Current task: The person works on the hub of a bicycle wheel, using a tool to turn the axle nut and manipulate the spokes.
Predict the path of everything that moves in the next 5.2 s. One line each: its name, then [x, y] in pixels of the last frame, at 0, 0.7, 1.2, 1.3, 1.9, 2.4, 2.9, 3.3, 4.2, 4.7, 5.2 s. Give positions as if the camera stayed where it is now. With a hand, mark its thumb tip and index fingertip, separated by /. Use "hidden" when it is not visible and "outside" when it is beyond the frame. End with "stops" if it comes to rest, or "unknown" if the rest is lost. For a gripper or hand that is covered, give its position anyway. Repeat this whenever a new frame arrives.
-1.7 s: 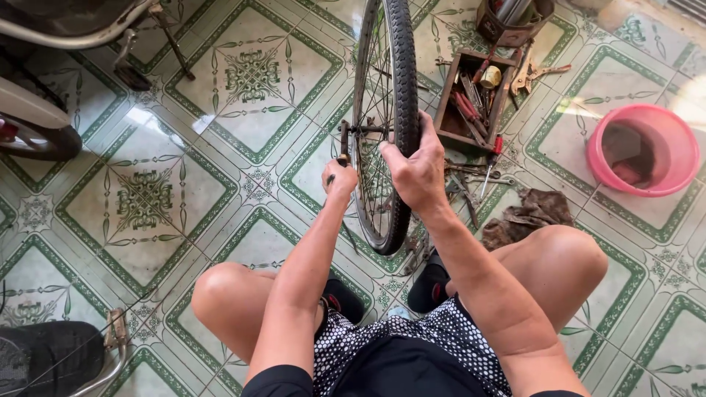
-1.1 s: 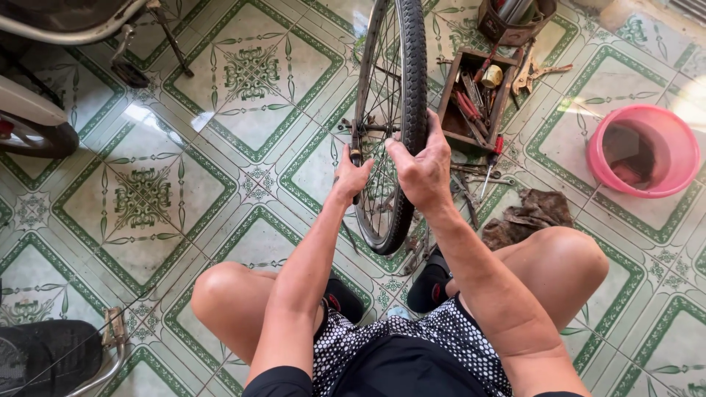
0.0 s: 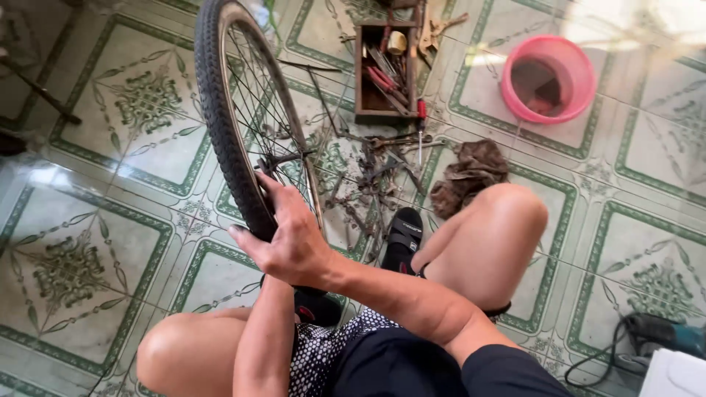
bicycle wheel with black tire: [263, 149] [248, 170] [235, 183] [237, 183] [212, 213] [258, 187] [259, 194] [260, 194] [275, 192] [279, 194] [273, 193]
socket wrench with black and yellow handle: hidden [270, 202] [272, 211] [273, 213] [230, 247] [272, 225] [278, 233] [281, 230] [289, 228] stops
small dark spanner: hidden [376, 169] [368, 169] [368, 170] [335, 196] [348, 188] [334, 195] [330, 210] [336, 210] [331, 214] [330, 215]
left hand: [244, 212]/[240, 195] [287, 204]/[275, 197] [291, 211]/[281, 204] [291, 212]/[278, 205] [251, 250]/[239, 245] [290, 229]/[271, 219] [300, 236]/[287, 227] [303, 234]/[289, 225] [306, 230]/[292, 222] [306, 234]/[296, 227] [305, 233]/[290, 222]
right hand: [235, 234]/[255, 173] [388, 166]/[388, 158] [381, 174]/[375, 166] [381, 178]/[376, 171] [337, 209]/[337, 200] [347, 200]/[347, 187] [334, 202]/[327, 194] [330, 223]/[323, 211] [326, 218]/[322, 216] [323, 209]/[326, 218] [319, 212]/[319, 220]

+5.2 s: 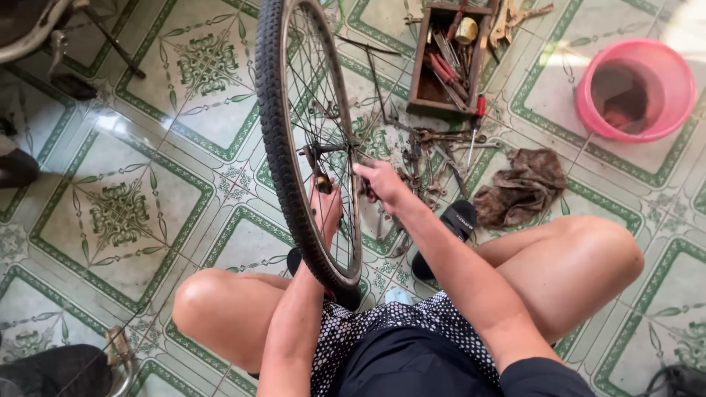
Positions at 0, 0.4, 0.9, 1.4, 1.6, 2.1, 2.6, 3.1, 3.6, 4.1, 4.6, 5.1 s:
small dark spanner: [363, 168] [362, 171] [378, 164] [368, 134] [363, 132] [358, 139] [355, 158] [359, 155] [357, 156] [355, 159] [361, 161] [371, 162]
right hand: [353, 163]/[353, 170] [351, 164]/[354, 174] [375, 173]/[375, 170] [375, 136]/[365, 124] [370, 136]/[357, 126] [364, 146]/[361, 141] [357, 162]/[358, 153] [362, 167]/[368, 164] [358, 169]/[364, 168] [357, 169]/[363, 173] [359, 171]/[365, 170] [369, 176]/[373, 170]

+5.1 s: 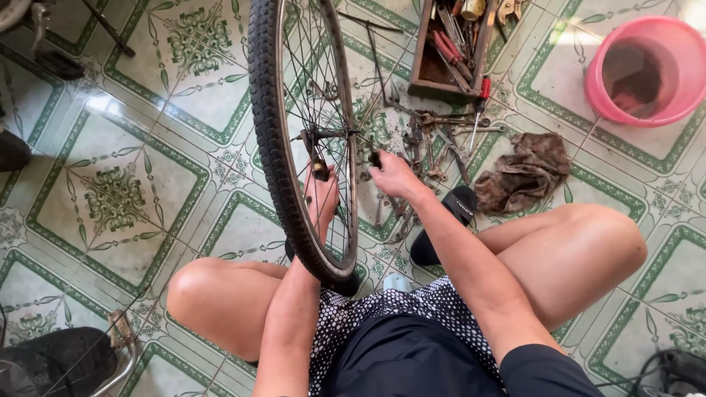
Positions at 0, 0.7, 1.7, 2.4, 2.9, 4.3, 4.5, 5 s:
bicycle wheel with black tire: [308, 130] [310, 135] [317, 130] [307, 137] [300, 139] [304, 147] [303, 145] [313, 140]
socket wrench with black and yellow handle: [318, 167] [319, 170] [325, 167] [317, 176] [314, 179] [312, 182] [313, 184] [318, 179]
small dark spanner: [373, 156] [363, 157] [352, 133] [383, 151] [365, 137] [352, 164] [353, 165] [360, 152]
left hand: [333, 172]/[327, 165] [335, 175]/[326, 163] [334, 172]/[332, 167] [334, 182]/[327, 172] [332, 184]/[327, 178] [331, 191]/[326, 183] [332, 190]/[325, 180] [335, 184]/[322, 175]
right hand: [371, 170]/[375, 164] [361, 161]/[362, 144] [358, 144]/[366, 149] [380, 165]/[382, 160] [376, 143]/[370, 136] [353, 175]/[360, 178] [364, 177]/[364, 162] [363, 167]/[367, 144]

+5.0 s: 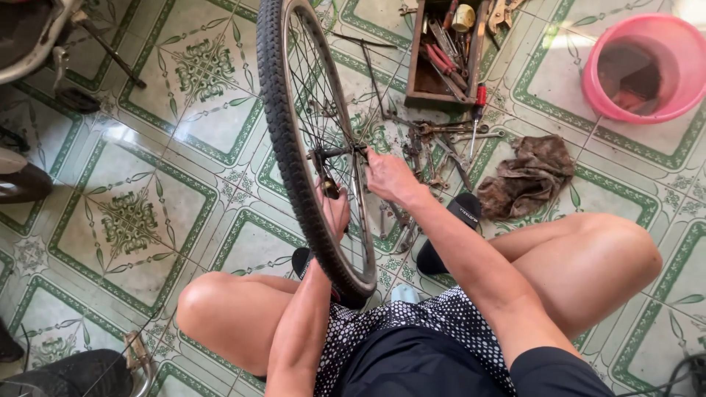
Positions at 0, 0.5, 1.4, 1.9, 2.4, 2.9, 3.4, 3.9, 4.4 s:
bicycle wheel with black tire: [320, 148] [310, 147] [323, 146] [321, 147] [312, 155] [309, 157] [309, 157] [304, 155] [322, 154]
small dark spanner: [365, 156] [363, 161] [375, 157] [392, 171] [368, 147] [366, 144] [362, 151] [362, 168] [372, 173]
right hand: [369, 170]/[372, 148] [362, 173]/[368, 146] [366, 146]/[368, 157] [388, 175]/[388, 168] [377, 150]/[372, 142] [376, 147]/[364, 136] [368, 156]/[359, 151] [360, 173]/[362, 176] [362, 168]/[365, 177]

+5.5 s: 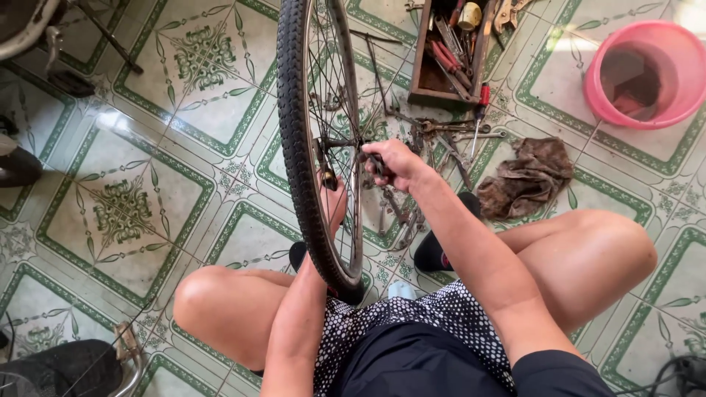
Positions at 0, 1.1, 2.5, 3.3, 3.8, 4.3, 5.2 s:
bicycle wheel with black tire: [322, 138] [314, 131] [303, 138] [309, 138] [314, 143] [318, 144] [300, 146]
socket wrench with black and yellow handle: [328, 176] [321, 171] [316, 178] [320, 175] [322, 178] [322, 176] [314, 182]
small dark spanner: [376, 164] [368, 170] [360, 146] [365, 152] [366, 170] [372, 172] [357, 138]
right hand: [365, 143]/[362, 156] [354, 154]/[356, 164] [362, 153]/[363, 156] [360, 156]/[363, 167] [357, 156]/[356, 166] [364, 176]/[362, 179] [367, 137]/[352, 125]

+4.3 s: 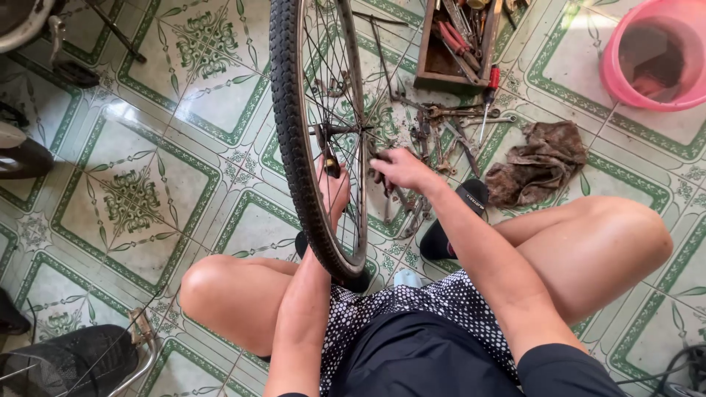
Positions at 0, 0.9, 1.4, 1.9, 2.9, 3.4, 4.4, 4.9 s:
bicycle wheel with black tire: [324, 128] [307, 130] [342, 104] [330, 85] [331, 123] [331, 127] [321, 130] [320, 128]
socket wrench with black and yellow handle: [330, 162] [322, 167] [338, 145] [329, 135] [338, 161] [335, 163] stops
small dark spanner: [381, 157] [365, 121] [379, 112] [368, 109] [378, 144] [389, 154] [373, 112] [373, 138]
left hand: [343, 168]/[336, 158] [339, 171]/[330, 160] [349, 147]/[332, 137] [338, 137]/[337, 136] [349, 167]/[344, 159] [346, 168]/[340, 159] [347, 172]/[344, 164] [346, 168]/[340, 159]
right hand: [372, 161]/[371, 164] [375, 120]/[359, 107] [380, 122]/[377, 114] [365, 117]/[371, 118] [370, 149]/[375, 159] [386, 161]/[387, 157] [386, 110]/[377, 104] [372, 144]/[374, 141]

